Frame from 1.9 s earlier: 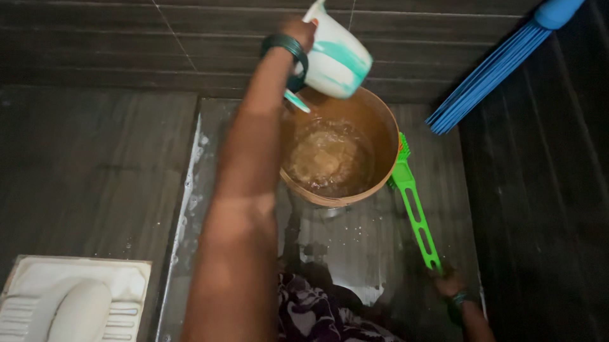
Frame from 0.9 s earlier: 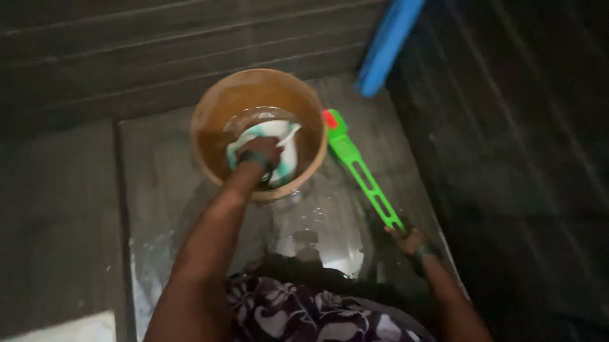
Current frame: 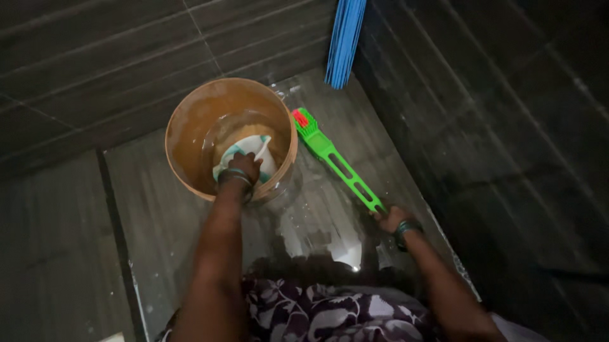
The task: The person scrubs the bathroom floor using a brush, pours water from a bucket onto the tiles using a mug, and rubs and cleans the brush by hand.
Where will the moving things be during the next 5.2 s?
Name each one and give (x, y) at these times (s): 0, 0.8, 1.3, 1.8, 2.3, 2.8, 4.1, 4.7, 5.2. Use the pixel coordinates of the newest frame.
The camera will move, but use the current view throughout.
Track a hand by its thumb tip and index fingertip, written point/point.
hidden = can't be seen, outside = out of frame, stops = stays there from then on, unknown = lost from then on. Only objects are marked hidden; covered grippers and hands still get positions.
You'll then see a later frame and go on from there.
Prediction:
white and teal plastic mug: (247, 160) (235, 127) (331, 151) (357, 190) (293, 127) (243, 129) (249, 154) (255, 149) (261, 151)
green long-handled scrub brush: (338, 163) (338, 167) (369, 178) (352, 149) (357, 171) (364, 142) (352, 163) (374, 152) (363, 154)
left hand: (261, 164)/(254, 162) (244, 121)/(238, 118) (336, 126)/(330, 116) (388, 174)/(381, 170) (316, 121)/(309, 116) (263, 116)/(255, 115) (267, 168)/(262, 165) (268, 170)/(268, 164) (269, 164)/(266, 159)
right hand: (372, 215)/(377, 210) (376, 221)/(383, 216) (379, 205)/(397, 206) (383, 211)/(398, 216) (382, 215)/(397, 210) (380, 186)/(396, 191) (369, 208)/(384, 216) (385, 196)/(402, 198) (376, 196)/(398, 204)

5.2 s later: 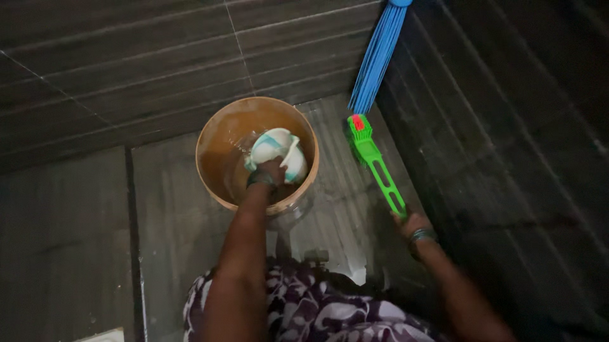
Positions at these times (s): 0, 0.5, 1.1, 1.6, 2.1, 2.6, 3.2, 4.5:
white and teal plastic mug: (279, 156) (276, 162) (280, 169) (285, 168) (261, 158) (262, 165) (268, 159) (290, 184)
green long-handled scrub brush: (378, 167) (373, 167) (373, 176) (352, 157) (349, 149) (353, 160) (353, 161) (359, 159)
left hand: (285, 169)/(283, 164) (281, 162)/(268, 153) (290, 164)/(268, 144) (277, 161)/(268, 145) (288, 169)/(276, 166) (278, 186)/(276, 182) (287, 182)/(285, 176) (293, 166)/(277, 159)
right hand: (387, 210)/(409, 221) (379, 210)/(397, 209) (390, 222)/(406, 223) (377, 205)/(384, 203) (379, 195)/(397, 201) (382, 208)/(400, 214) (383, 209)/(399, 213) (387, 210)/(404, 213)

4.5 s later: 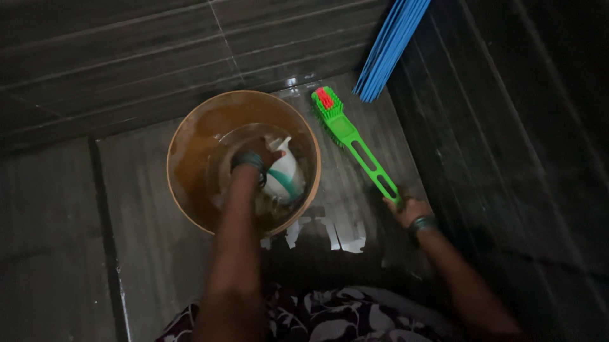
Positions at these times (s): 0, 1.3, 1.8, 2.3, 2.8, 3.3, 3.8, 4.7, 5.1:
white and teal plastic mug: (283, 175) (276, 141) stops
green long-handled scrub brush: (356, 145) (406, 175) (409, 185) (359, 179) (370, 194) (421, 209) (373, 221) (404, 223) (435, 246)
left hand: (285, 155)/(268, 147) (330, 161)/(325, 125) (321, 167)/(325, 133) (331, 168)/(322, 137) (377, 167)/(378, 148) (396, 170)/(399, 154) (401, 175)/(403, 160) (408, 208)/(412, 197) (440, 235)/(444, 232)
right hand: (385, 200)/(402, 202) (414, 223)/(430, 219) (424, 232)/(442, 229) (374, 224)/(390, 215) (378, 227)/(394, 217) (425, 264)/(444, 262) (377, 259)/(395, 255) (401, 275)/(421, 275) (429, 292)/(447, 293)

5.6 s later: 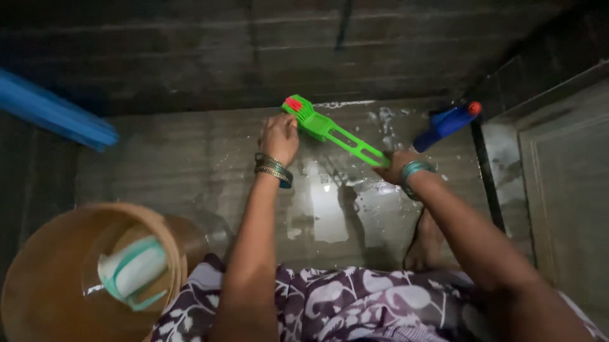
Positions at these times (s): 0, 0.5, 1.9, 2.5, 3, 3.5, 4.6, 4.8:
green long-handled scrub brush: (338, 134) (363, 145) (360, 135) (437, 141) (433, 133) (407, 150) (412, 152) (445, 160)
blue cleaner bottle with red cap: (446, 126) (446, 126) (482, 102) (320, 87) (250, 121) (271, 122) stops
left hand: (294, 124)/(293, 118) (284, 121)/(285, 119) (453, 127)/(445, 102) (312, 104)/(296, 84) (258, 134)/(230, 123) (317, 138)/(311, 139) (358, 144)/(361, 147) (394, 147)/(393, 148)
right hand: (371, 170)/(383, 153) (388, 177)/(401, 172) (396, 195)/(407, 188) (451, 186)/(469, 182) (445, 177)/(460, 178) (396, 165)/(415, 150) (391, 162)/(392, 147) (420, 170)/(423, 153)

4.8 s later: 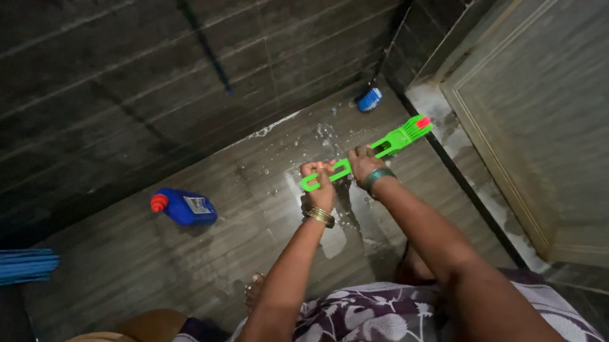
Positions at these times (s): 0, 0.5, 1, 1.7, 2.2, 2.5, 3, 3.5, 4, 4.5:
green long-handled scrub brush: (366, 154) (309, 168) (279, 167) (296, 169) (350, 162) (290, 168) (348, 167) (342, 152) (367, 153) (293, 164)
left hand: (318, 165)/(318, 166) (236, 176)/(243, 176) (198, 175)/(218, 175) (222, 169)/(237, 174) (281, 168)/(289, 174) (220, 171)/(231, 175) (281, 167)/(292, 174) (278, 173)/(287, 176) (310, 170)/(317, 176) (225, 175)/(236, 182)
right hand: (352, 171)/(348, 155) (302, 176)/(298, 167) (284, 173)/(279, 164) (301, 177)/(295, 163) (338, 170)/(334, 162) (293, 175)/(289, 164) (339, 175)/(337, 166) (330, 162)/(323, 152) (354, 164)/(349, 153) (287, 168)/(283, 162)

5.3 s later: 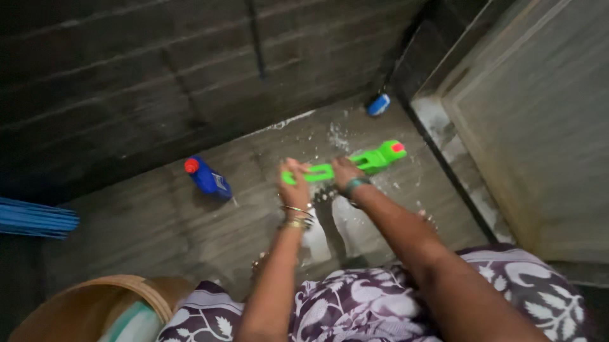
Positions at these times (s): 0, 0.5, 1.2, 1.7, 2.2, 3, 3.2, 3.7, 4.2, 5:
green long-handled scrub brush: (344, 166) (372, 156) (376, 124) (371, 123) (417, 131) (483, 120) (489, 118) (462, 138) (361, 156) (380, 125)
black-handled brush with blue head: (395, 69) (395, 69) (395, 69) (395, 69) (395, 69) outside outside (382, 37) (276, 84) (236, 100)
left hand: (293, 163)/(297, 165) (352, 153)/(341, 158) (351, 154)/(343, 150) (332, 134)/(329, 135) (446, 167)/(428, 147) (404, 28)/(407, 24) (412, 20)/(413, 11) (376, 49)/(382, 41) (270, 94)/(279, 86) (236, 114)/(244, 109)
right hand: (334, 173)/(332, 159) (355, 173)/(368, 146) (369, 140)/(365, 127) (367, 133)/(365, 126) (413, 133)/(409, 137) (471, 123)/(473, 100) (474, 126)/(473, 104) (456, 150)/(469, 127) (360, 171)/(374, 151) (366, 135)/(379, 134)

